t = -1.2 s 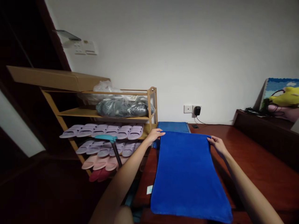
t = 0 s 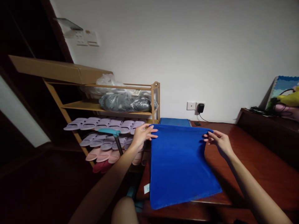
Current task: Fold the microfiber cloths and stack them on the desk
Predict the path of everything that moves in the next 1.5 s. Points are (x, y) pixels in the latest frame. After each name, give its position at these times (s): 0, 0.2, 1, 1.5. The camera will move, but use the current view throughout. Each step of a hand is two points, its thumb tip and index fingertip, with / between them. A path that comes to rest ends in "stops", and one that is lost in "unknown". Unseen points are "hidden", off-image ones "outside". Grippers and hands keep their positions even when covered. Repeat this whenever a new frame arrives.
left hand: (155, 126)/(153, 126) (154, 124)/(152, 124) (154, 134)/(153, 134) (158, 134)/(156, 134)
right hand: (208, 133)/(207, 133) (209, 131)/(208, 132) (205, 141)/(203, 139) (205, 140)/(204, 139)

